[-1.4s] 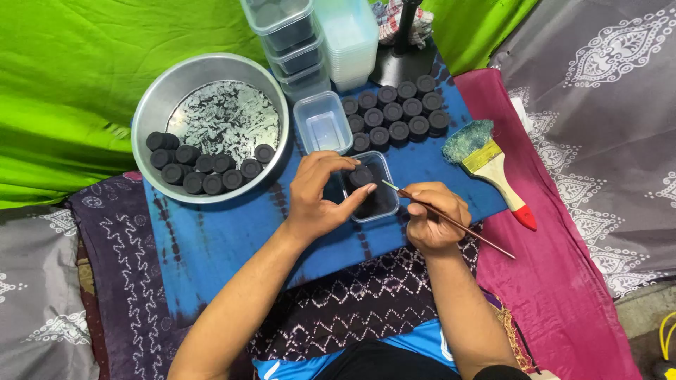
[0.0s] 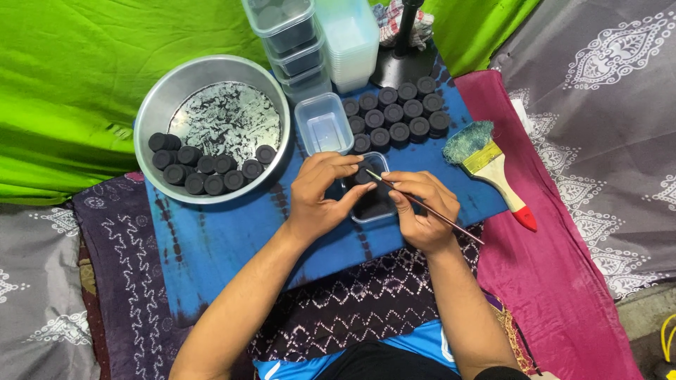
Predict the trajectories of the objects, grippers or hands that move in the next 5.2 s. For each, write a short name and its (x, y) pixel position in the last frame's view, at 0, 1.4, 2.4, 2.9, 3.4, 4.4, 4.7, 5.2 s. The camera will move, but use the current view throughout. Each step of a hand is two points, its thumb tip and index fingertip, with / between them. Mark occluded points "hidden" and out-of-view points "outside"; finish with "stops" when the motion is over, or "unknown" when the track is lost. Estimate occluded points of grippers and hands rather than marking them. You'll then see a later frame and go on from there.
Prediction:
right hand: (387, 188)/(392, 189) (391, 187)/(393, 189) (388, 202)/(389, 199) (392, 197)/(394, 197) (394, 195)/(397, 197) (390, 195)/(391, 193) (389, 193)/(390, 191) (386, 199)/(385, 196)

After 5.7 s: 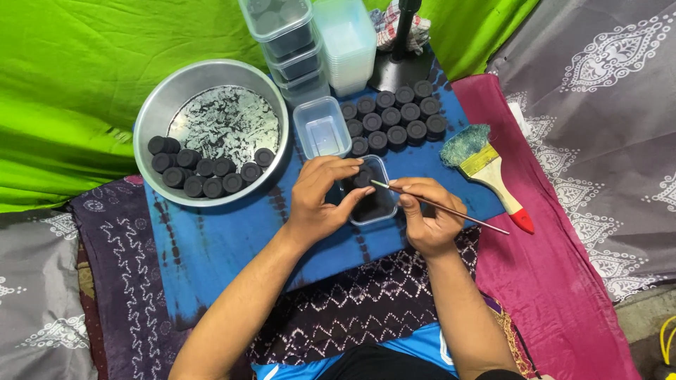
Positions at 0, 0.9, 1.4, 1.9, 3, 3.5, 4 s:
thin brown-handled paintbrush: (439, 207) (427, 216) (435, 219) (435, 222) (429, 228) stops
right hand: (399, 192)/(402, 192) (388, 204)/(395, 196) (393, 211)/(397, 201) (395, 213)/(397, 203) (389, 220)/(390, 208) (391, 221)/(390, 208) (388, 215)/(388, 206)

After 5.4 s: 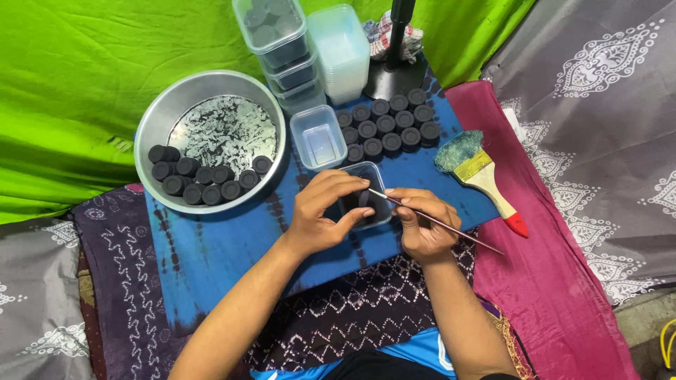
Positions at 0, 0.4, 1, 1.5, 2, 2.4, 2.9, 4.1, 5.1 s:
black charcoal disc: (360, 198) (357, 198) (353, 186) (356, 192) (353, 191) (355, 192) (355, 192) (356, 192) (364, 199)
thin brown-handled paintbrush: (435, 221) (435, 220) (432, 226) (434, 229) (426, 231) (423, 229) (429, 232) (435, 231) (438, 231)
left hand: (373, 206)/(368, 185) (368, 206)/(364, 183) (365, 195)/(353, 172) (372, 201)/(362, 179) (371, 198)/(360, 178) (371, 199)/(362, 180) (370, 197)/(360, 180) (370, 195)/(362, 179) (376, 203)/(370, 187)
right hand: (398, 209)/(402, 204) (399, 205)/(403, 203) (392, 213)/(395, 209) (396, 220)/(400, 212) (389, 221)/(392, 211) (388, 219)/(389, 211) (392, 222)/(393, 212) (394, 220)/(396, 212) (400, 217)/(398, 211)

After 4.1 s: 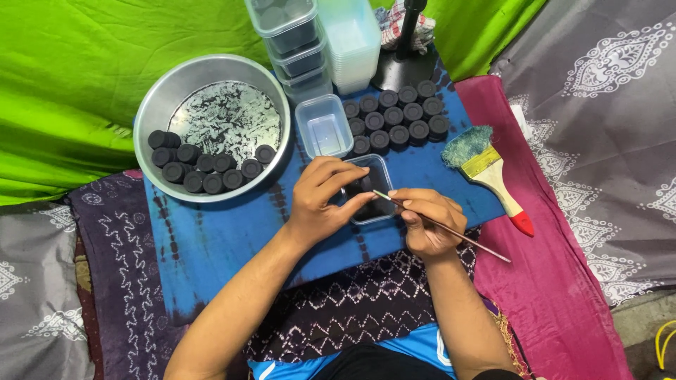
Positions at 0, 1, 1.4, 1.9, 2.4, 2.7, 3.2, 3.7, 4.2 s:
thin brown-handled paintbrush: (441, 226) (446, 226) (443, 228) (430, 229) (430, 229) (436, 231) (424, 227) stops
right hand: (400, 213)/(402, 206) (407, 211)/(405, 205) (407, 213)/(406, 207) (395, 214)/(393, 206) (397, 215)/(393, 204) (401, 214)/(397, 204) (392, 210)/(387, 201) stops

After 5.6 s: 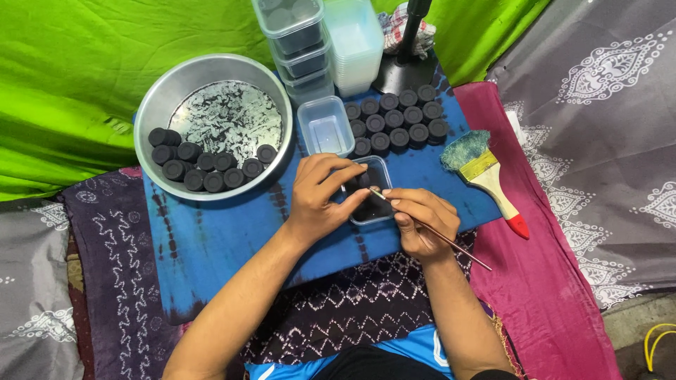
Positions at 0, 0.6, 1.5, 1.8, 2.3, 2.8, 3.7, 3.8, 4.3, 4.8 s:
thin brown-handled paintbrush: (431, 229) (427, 230) (447, 235) (441, 230) (433, 223) (431, 225) (430, 227) (431, 229) (422, 225) (427, 230)
right hand: (393, 214)/(389, 203) (393, 216)/(386, 205) (410, 223)/(406, 205) (409, 217)/(404, 199) (397, 207)/(397, 193) (395, 208)/(392, 198) (394, 212)/(388, 203) stops

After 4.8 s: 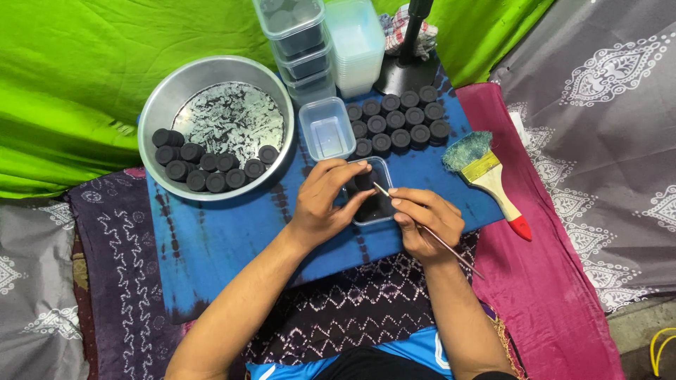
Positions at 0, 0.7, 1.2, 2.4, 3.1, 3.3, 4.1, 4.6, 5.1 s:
thin brown-handled paintbrush: (428, 230) (429, 229) (417, 227) (417, 228) (415, 228) (415, 228) (413, 228) (416, 231) (427, 230)
right hand: (393, 215)/(387, 203) (392, 215)/(384, 204) (384, 212)/(379, 199) (382, 210)/(378, 198) (381, 212)/(377, 200) (381, 211)/(374, 199) (379, 211)/(374, 202) (381, 214)/(374, 210) (394, 213)/(387, 203)

